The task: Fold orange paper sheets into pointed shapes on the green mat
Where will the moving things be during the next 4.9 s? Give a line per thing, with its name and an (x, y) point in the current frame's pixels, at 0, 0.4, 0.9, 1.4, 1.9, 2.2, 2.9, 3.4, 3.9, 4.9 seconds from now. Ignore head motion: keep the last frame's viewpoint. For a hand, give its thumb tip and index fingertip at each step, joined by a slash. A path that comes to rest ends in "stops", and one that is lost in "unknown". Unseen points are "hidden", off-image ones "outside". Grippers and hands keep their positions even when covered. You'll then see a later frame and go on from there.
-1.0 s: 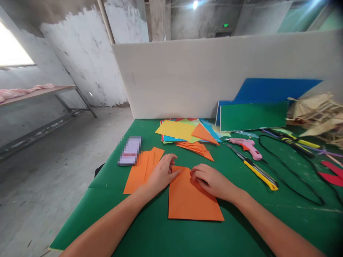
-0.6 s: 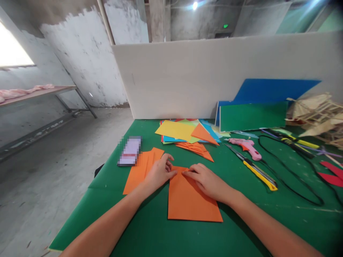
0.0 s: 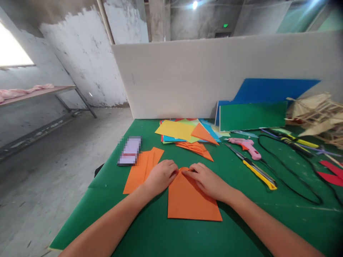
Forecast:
left hand: (176, 172)/(177, 176) (177, 174)/(179, 180) (175, 169)/(177, 172) (176, 173)/(179, 174) (175, 173)/(178, 178) (176, 174)/(178, 179) (175, 175)/(178, 180) (177, 175)/(178, 179) (171, 176)/(170, 184) (178, 177)/(172, 177)

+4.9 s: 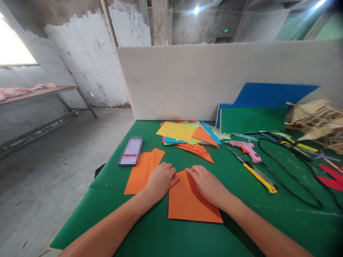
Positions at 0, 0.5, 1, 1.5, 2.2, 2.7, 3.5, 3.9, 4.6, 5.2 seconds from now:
orange paper sheet with creases: (192, 196) (192, 196) (192, 197) (192, 197) (204, 197) (203, 190) (201, 185) (200, 183) (190, 182) (186, 177)
left hand: (179, 178)/(173, 179) (176, 177)/(174, 177) (187, 186)/(187, 183) (183, 188)/(186, 184) (188, 194)/(188, 190) (184, 193)/(187, 196) (186, 194)/(189, 192) (185, 192)/(192, 191) (192, 203)/(193, 189) (189, 192)/(191, 188)
right hand: (198, 178)/(185, 171) (196, 176)/(185, 166) (196, 178)/(187, 163) (195, 176)/(187, 161) (197, 183)/(184, 166) (193, 185)/(182, 167) (202, 171)/(193, 160) (201, 169)/(195, 158) (204, 168)/(199, 155) (194, 186)/(192, 161)

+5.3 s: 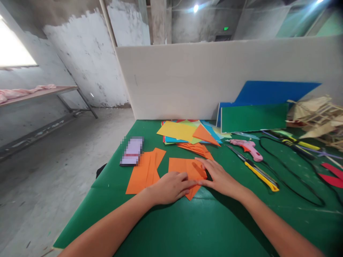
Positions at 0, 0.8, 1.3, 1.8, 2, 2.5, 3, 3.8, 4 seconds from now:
left hand: (191, 191)/(196, 186) (197, 197)/(200, 190) (199, 201)/(202, 192) (197, 201)/(191, 170) (198, 198)/(189, 167) (199, 197)/(188, 165) (199, 197)/(190, 167) (199, 197)/(191, 167) (198, 198)/(191, 171)
right hand: (199, 181)/(196, 159) (201, 169)/(201, 165) (201, 165)/(200, 164) (199, 172)/(197, 173) (200, 173)/(194, 172) (197, 176)/(192, 177) stops

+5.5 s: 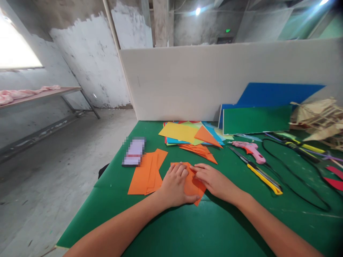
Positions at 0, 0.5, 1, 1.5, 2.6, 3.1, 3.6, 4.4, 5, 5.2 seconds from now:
left hand: (199, 199)/(191, 178) (199, 199)/(191, 177) (200, 199)/(192, 172) (200, 199)/(195, 173) (199, 200)/(193, 177) (199, 199)/(193, 180) (199, 199)/(191, 182) (199, 200)/(192, 182) (180, 168)/(178, 159) (177, 167)/(175, 156)
right hand: (200, 179)/(194, 181) (200, 180)/(193, 182) (200, 180)/(192, 182) (198, 180)/(193, 183) (198, 181)/(197, 186) (196, 172)/(190, 169) (203, 173)/(205, 179) (210, 173)/(214, 180) (199, 188)/(188, 178) (199, 188)/(188, 178)

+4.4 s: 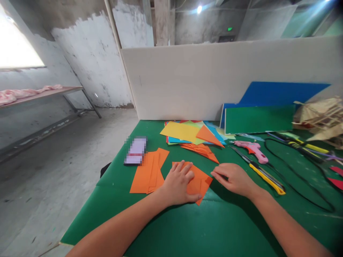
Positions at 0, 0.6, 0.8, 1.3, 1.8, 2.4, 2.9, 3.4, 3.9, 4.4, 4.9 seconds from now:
left hand: (201, 199)/(194, 181) (182, 167)/(179, 159) (179, 166)/(177, 155) (179, 167)/(175, 152) (178, 163)/(173, 152) (189, 178)/(189, 179) (191, 181)/(191, 183) (190, 181)/(193, 182) (191, 181)/(190, 185) (189, 178)/(191, 179) (182, 175)/(190, 175)
right hand: (212, 173)/(216, 179) (201, 187)/(190, 178) (201, 187)/(190, 177) (201, 186)/(190, 178) (199, 187)/(187, 179) (200, 188)/(195, 182) (200, 188)/(197, 186) (200, 188)/(199, 187) (199, 187)/(194, 184) (197, 183)/(192, 183) (197, 185)/(187, 181)

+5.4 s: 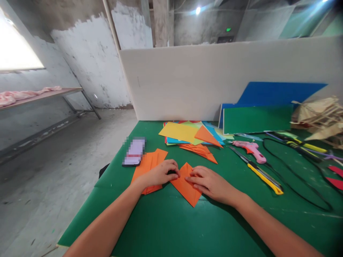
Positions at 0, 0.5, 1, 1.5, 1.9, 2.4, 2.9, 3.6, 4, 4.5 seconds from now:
left hand: (178, 175)/(180, 178) (178, 176)/(180, 175) (173, 179)/(177, 175) (173, 176)/(177, 175) (174, 178)/(177, 181) (176, 180)/(178, 184) (176, 180)/(179, 181) (175, 182)/(179, 185) (179, 182)/(184, 185) (183, 175)/(188, 177)
right hand: (195, 185)/(186, 181) (195, 184)/(186, 179) (195, 180)/(184, 169) (197, 176)/(187, 163) (196, 176)/(185, 169) (194, 178)/(187, 176) (195, 178)/(187, 176) (196, 177)/(188, 178) (198, 177)/(189, 179) (199, 177)/(189, 179)

